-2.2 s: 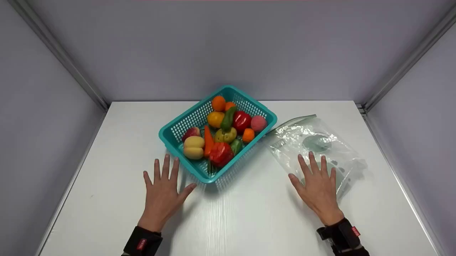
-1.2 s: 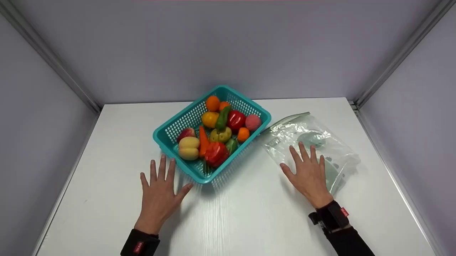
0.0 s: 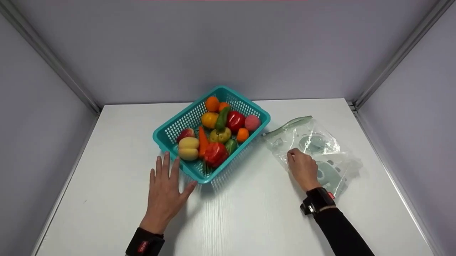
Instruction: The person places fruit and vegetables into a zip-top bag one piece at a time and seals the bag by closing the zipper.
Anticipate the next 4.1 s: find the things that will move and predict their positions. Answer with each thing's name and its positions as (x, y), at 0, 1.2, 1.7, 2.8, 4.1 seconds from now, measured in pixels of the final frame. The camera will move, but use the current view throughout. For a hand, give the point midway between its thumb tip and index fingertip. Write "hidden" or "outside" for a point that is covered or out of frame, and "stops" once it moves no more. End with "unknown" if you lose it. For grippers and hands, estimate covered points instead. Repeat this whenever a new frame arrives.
clear zip-top bag: (312, 152) (295, 148) (290, 151) (283, 151) (288, 150)
left hand: (186, 170) (228, 142) (246, 131) (261, 143) (254, 151)
right hand: (288, 154) (303, 151) (292, 162) (287, 144) (293, 132)

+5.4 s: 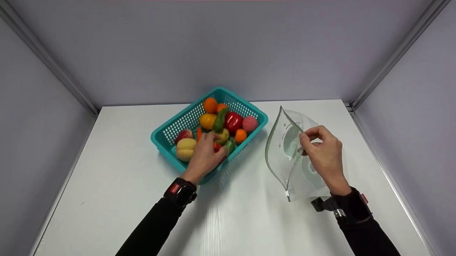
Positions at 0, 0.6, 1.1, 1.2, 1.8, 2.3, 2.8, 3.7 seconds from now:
clear zip-top bag: (301, 156) (300, 159) (300, 160) (299, 159) (293, 162) (292, 161) (290, 158) (282, 146)
red bell pepper: (217, 150) (219, 152) (219, 143) (223, 141) (254, 144) (267, 149) (271, 164) (299, 168)
left hand: (222, 143) (219, 149) (220, 140) (223, 138) (254, 139) (265, 144) (268, 151) (262, 161)
right hand: (301, 136) (298, 139) (296, 138) (295, 138) (285, 137) (284, 136) (281, 136) (286, 140)

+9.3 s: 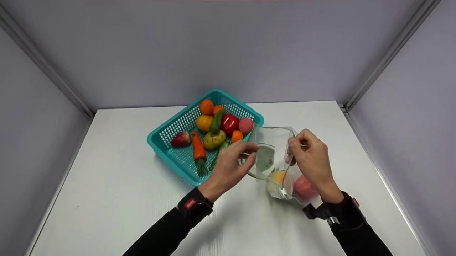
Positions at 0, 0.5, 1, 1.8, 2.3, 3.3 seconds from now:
orange carrot with green top: (199, 149) hidden hidden (198, 141) (198, 141) (207, 134)
left hand: (254, 150) (212, 139) (200, 139) (196, 145) (193, 148) (200, 143)

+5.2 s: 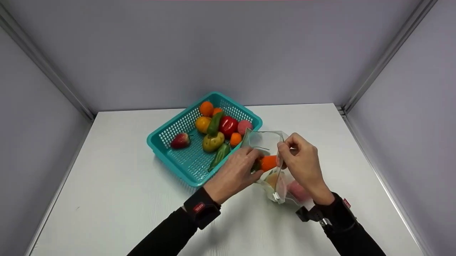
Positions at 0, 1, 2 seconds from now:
red bell pepper: (299, 190) (304, 188) (280, 194)
yellow peach: (274, 184) (277, 185) (260, 181)
orange carrot with green top: (269, 163) (271, 168) (258, 168)
left hand: (262, 165) (245, 168) (228, 137)
right hand: (279, 148) (287, 141) (303, 135)

